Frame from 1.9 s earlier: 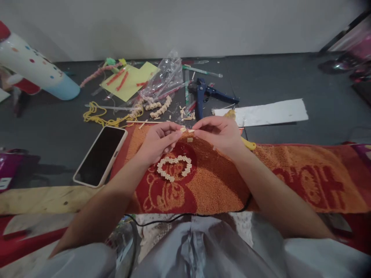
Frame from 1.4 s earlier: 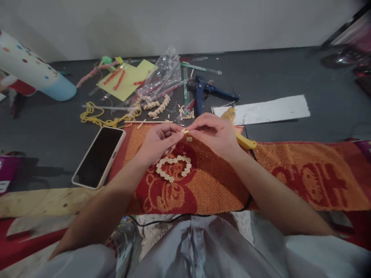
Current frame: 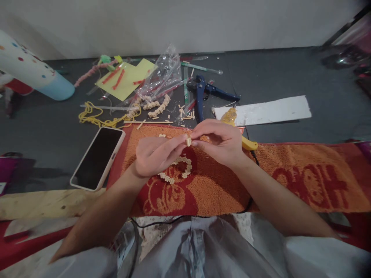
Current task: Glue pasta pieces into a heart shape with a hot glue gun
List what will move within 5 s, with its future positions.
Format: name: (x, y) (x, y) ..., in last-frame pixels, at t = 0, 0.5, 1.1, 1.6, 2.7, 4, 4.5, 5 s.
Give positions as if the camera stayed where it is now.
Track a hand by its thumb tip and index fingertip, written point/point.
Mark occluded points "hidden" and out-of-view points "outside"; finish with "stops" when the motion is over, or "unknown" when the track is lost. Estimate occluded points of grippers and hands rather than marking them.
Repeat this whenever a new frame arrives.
small cluster of pasta pieces: (188, 141) (187, 134) (186, 135) (186, 134) (188, 141) stops
left hand: (182, 144)/(189, 141) (189, 137)/(183, 135) (190, 140)/(179, 138) (190, 137)/(180, 138) (186, 146)/(186, 139) (188, 139)/(182, 143) (189, 139)/(182, 141) (186, 139)/(189, 135)
right hand: (190, 143)/(190, 141) (187, 136)/(186, 132) (186, 138)/(184, 135) (189, 133)/(187, 136) (190, 141)/(183, 136) (186, 142)/(185, 142) stops

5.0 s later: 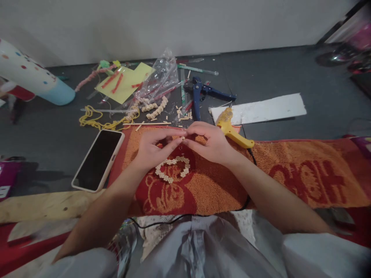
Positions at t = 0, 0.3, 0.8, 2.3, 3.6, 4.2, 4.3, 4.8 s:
yellow hot glue gun: (228, 127) (228, 127) (228, 127) (228, 127) (225, 129) (227, 128) (228, 128) (264, 115)
small cluster of pasta pieces: (183, 138) (185, 139) (184, 136) (186, 137) (168, 122) stops
left hand: (183, 139)/(185, 135) (184, 141)/(183, 141) (176, 128)/(171, 130) (178, 132)/(178, 136) (170, 123)/(164, 127) (165, 118)/(158, 124) (164, 119)/(159, 124) (167, 121)/(161, 124)
right hand: (183, 140)/(182, 141) (181, 142)/(182, 143) (181, 140)/(183, 140) (188, 139)/(185, 139) (233, 138)/(239, 131) (231, 138)/(233, 131) (233, 138)/(234, 136) (266, 117)/(259, 123)

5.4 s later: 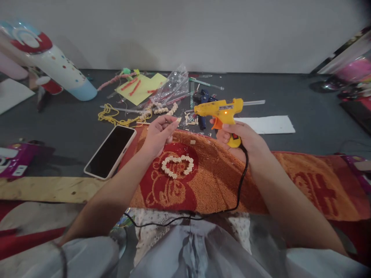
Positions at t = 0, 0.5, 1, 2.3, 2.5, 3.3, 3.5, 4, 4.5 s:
yellow hot glue gun: (223, 114) (225, 114) (215, 112) (216, 114) (215, 114) (212, 122) stops
small cluster of pasta pieces: (179, 120) (178, 121) (194, 138) (186, 127) (179, 121) stops
left hand: (180, 122)/(174, 123) (178, 123)/(175, 121) (197, 136)/(189, 141) (187, 128)/(182, 133) (177, 121)/(179, 126) (175, 120)/(177, 124) (174, 119)/(175, 124) (174, 120)/(175, 124) (175, 120)/(171, 126)
right hand: (220, 126)/(225, 130) (225, 127)/(218, 130) (199, 138)/(205, 128) (204, 133)/(206, 125) (207, 133)/(205, 126) (207, 134)/(207, 140) stops

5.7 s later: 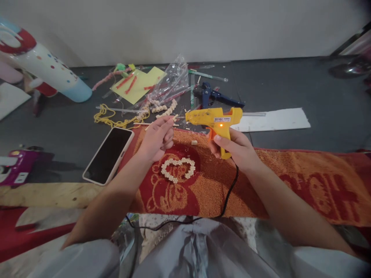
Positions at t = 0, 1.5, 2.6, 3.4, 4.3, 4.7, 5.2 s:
yellow hot glue gun: (219, 123) (238, 135) (244, 137) stops
small cluster of pasta pieces: (174, 118) (162, 110) (157, 109) (187, 130) stops
left hand: (176, 118)/(172, 123) (162, 110)/(163, 116) (156, 109)/(155, 116) (188, 132)/(184, 132) (188, 133)/(184, 134) (189, 133)/(185, 134) (190, 134)/(186, 136)
right hand: (213, 136)/(213, 142) (236, 142)/(238, 133) (182, 144)/(178, 144) (200, 136)/(200, 136) (202, 139)/(198, 140) (201, 137)/(195, 136) (195, 134)/(190, 135)

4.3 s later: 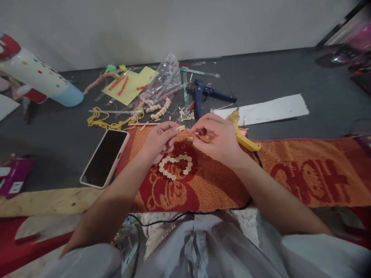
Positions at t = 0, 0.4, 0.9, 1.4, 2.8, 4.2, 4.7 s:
left hand: (182, 130)/(179, 131) (183, 129)/(179, 131) (184, 131)/(181, 133) (186, 132)/(181, 132) (186, 133)/(180, 135) (185, 136)/(184, 130) (183, 138)/(187, 131)
right hand: (196, 135)/(192, 136) (195, 132)/(189, 132) (189, 130)/(185, 132) (188, 131)/(191, 129) (193, 132)/(192, 135) (189, 132)/(188, 132) (189, 134)/(187, 134)

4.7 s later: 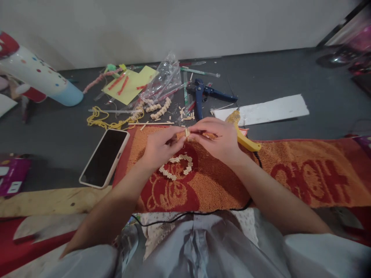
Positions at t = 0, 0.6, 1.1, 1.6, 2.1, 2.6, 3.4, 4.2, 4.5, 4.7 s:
left hand: (183, 137)/(187, 131) (182, 138)/(187, 132) (185, 140)/(190, 133) (186, 142)/(191, 139) (185, 140)/(190, 136) (189, 137)/(188, 132) (182, 125)/(177, 133) (178, 125)/(177, 121) (185, 133)/(184, 133) (185, 133)/(185, 134)

